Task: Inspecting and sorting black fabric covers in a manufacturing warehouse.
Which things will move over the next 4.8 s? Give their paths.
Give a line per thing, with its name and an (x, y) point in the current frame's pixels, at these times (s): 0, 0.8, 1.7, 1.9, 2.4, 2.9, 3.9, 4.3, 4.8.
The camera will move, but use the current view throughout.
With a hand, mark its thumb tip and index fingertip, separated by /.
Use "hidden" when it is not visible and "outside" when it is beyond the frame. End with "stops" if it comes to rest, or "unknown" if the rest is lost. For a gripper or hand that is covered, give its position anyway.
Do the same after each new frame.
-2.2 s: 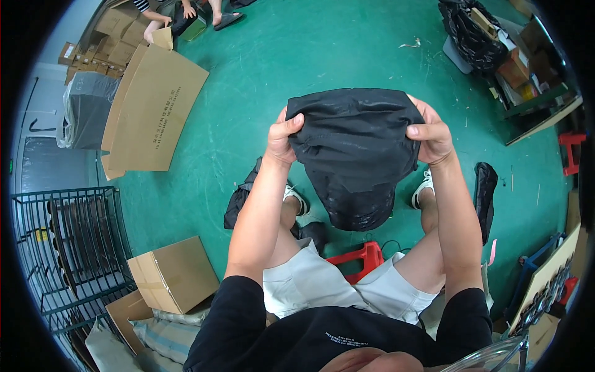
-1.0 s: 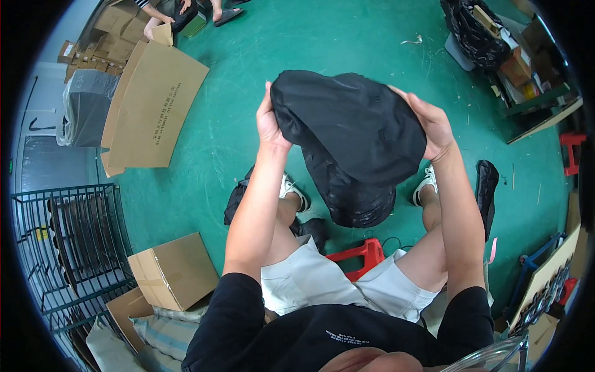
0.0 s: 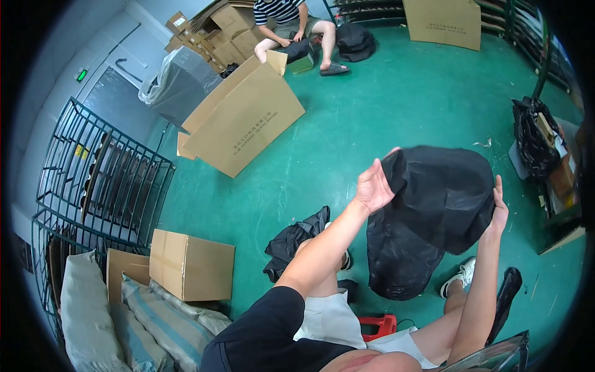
black fabric cover: (441, 193) (432, 186) (427, 186) (432, 193) (441, 188) (432, 192) (414, 189) (417, 192) (420, 178)
left hand: (385, 160)/(405, 154) (393, 170)/(395, 148) (385, 170)/(400, 162) (395, 170)/(410, 161) (391, 157)/(399, 150) (402, 170)/(394, 144) (397, 164)/(399, 153) (383, 157)/(390, 143) (359, 148)/(401, 144)
right hand: (492, 191)/(494, 174) (479, 186)/(479, 168) (479, 190)/(489, 164) (473, 196)/(483, 175) (494, 186)/(494, 174) (472, 194)/(479, 169) (474, 184)/(469, 175) (419, 242)/(422, 237) (446, 188)/(441, 180)

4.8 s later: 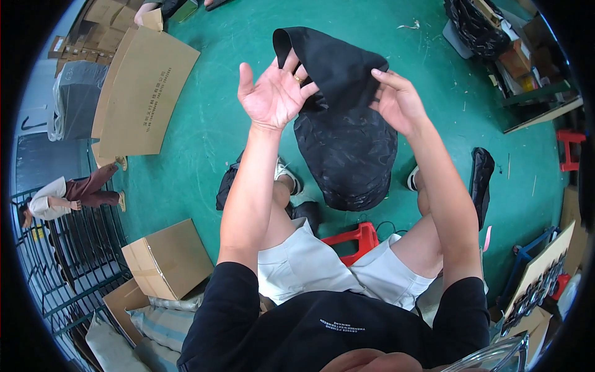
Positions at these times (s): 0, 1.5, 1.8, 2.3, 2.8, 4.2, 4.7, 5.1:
black fabric cover: (335, 71) (348, 134) (344, 152) (349, 152) (349, 147) (355, 95) (371, 97) (374, 87)
left hand: (239, 63)/(294, 38) (314, 126)/(319, 120) (320, 176)/(322, 173) (315, 137)/(297, 130) (321, 130)/(312, 127) (308, 88)/(319, 63) (320, 101)/(319, 82) (317, 97)/(322, 81)
right hand: (375, 75)/(365, 67) (387, 147)/(383, 143) (381, 188)/(380, 186) (387, 148)/(392, 142) (374, 126)/(376, 108) (412, 81)/(411, 79) (419, 80)/(413, 76) (426, 72)/(417, 69)

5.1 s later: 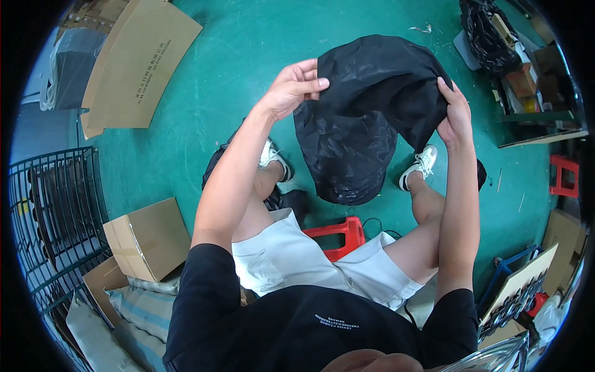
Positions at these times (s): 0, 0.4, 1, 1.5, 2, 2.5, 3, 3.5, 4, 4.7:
black fabric cover: (386, 84) (396, 96) (398, 106) (351, 102) (358, 100) (364, 67) (374, 74) (371, 68) (351, 34) (345, 117)
left hand: (327, 85)/(332, 69) (348, 113)/(340, 108) (351, 96)/(362, 90) (302, 60)/(329, 62) (305, 62)/(326, 61) (300, 43)/(320, 42) (325, 38)/(336, 40) outside/(343, 1) (305, 16)/(311, 18) (316, 133)/(307, 135)
right hand: (440, 78)/(431, 73) (437, 75)/(419, 71) (465, 77)/(429, 67) (409, 79)/(398, 73) (413, 92)/(404, 72) (412, 65)/(401, 58) (438, 66)/(421, 63) (426, 10)/(421, 19) (396, 38)/(388, 39) (378, 149)/(378, 155)

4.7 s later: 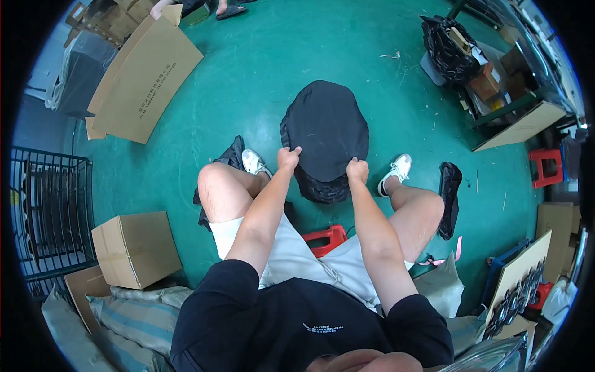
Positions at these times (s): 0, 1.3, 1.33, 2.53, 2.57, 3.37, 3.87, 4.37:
left hand: (300, 148)/(292, 151) (300, 158)/(293, 162) (299, 158)/(291, 161) (307, 106)/(291, 103) (306, 108)/(292, 106) (318, 113)/(306, 96) (324, 121)/(308, 104) (324, 127)/(306, 110)
right hand: (355, 158)/(356, 164) (356, 164)/(355, 169) (355, 164)/(355, 169) (353, 159)/(370, 160) (352, 158)/(369, 160) (338, 101)/(349, 86) (337, 117)/(347, 101) (338, 120)/(347, 104)

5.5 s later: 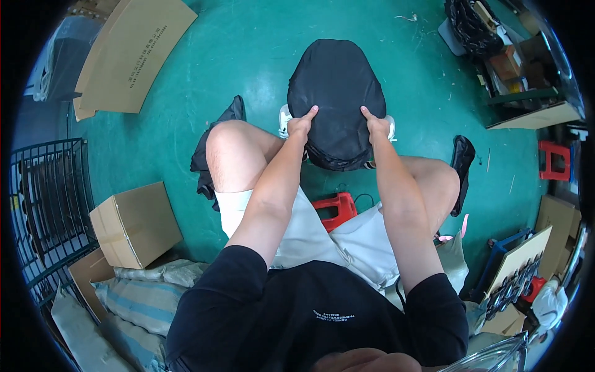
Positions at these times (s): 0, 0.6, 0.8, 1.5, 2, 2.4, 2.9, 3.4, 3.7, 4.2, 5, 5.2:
stack of black fabric covers: (337, 104) (339, 101) (338, 100) (336, 97) (343, 61) (368, 27) (386, 39) (461, 109) (432, 137) (440, 139) (445, 130) (448, 138)
left hand: (316, 109)/(301, 122) (313, 104)/(316, 107) (314, 105)/(318, 107) (314, 106)/(316, 105) (312, 40)/(313, 41) (325, 11)/(328, 10) (327, 11)/(337, 14) (416, 102)/(408, 111) (347, 75)/(345, 79) (357, 82)/(357, 88) stops
right hand: (360, 109)/(376, 123) (367, 108)/(359, 114) (368, 110)/(355, 114) (357, 117)/(353, 115) (373, 48)/(368, 44) (405, 22)/(403, 20) (411, 21)/(412, 19) (458, 118)/(453, 114) (421, 170)/(424, 169) (419, 182)/(412, 202) (417, 172)/(422, 174) (421, 184)/(427, 185)

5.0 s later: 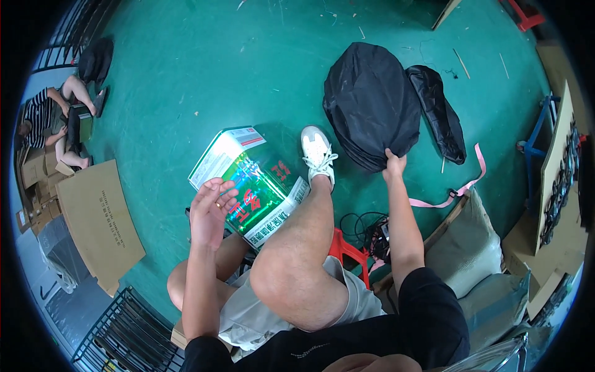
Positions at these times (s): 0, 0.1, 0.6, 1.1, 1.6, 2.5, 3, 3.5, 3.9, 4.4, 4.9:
stack of black fabric covers: (371, 106) (381, 117) (374, 165) stops
black fabric cover: hidden hidden hidden hidden hidden (215, 235) (161, 249) (149, 197) (166, 200) (185, 195) (170, 213)
left hand: (214, 184)/(221, 180) (212, 184)/(218, 180) (175, 207)/(174, 197) (196, 278)/(194, 277) (251, 266)/(247, 269) (224, 239)/(221, 238) (159, 258)/(159, 247) (118, 221)/(118, 200) (137, 191)/(124, 180) (152, 178)/(147, 161) (126, 208)/(132, 203)
right hand: (388, 149)/(397, 144) (401, 159)/(410, 151) (424, 174)/(438, 184) (248, 134)/(241, 118) (201, 250)/(199, 242) (204, 243)/(204, 231) (205, 233)/(195, 218) (156, 204)/(143, 159) (156, 166)/(148, 155) (141, 160)/(137, 165) (140, 160)/(147, 152)

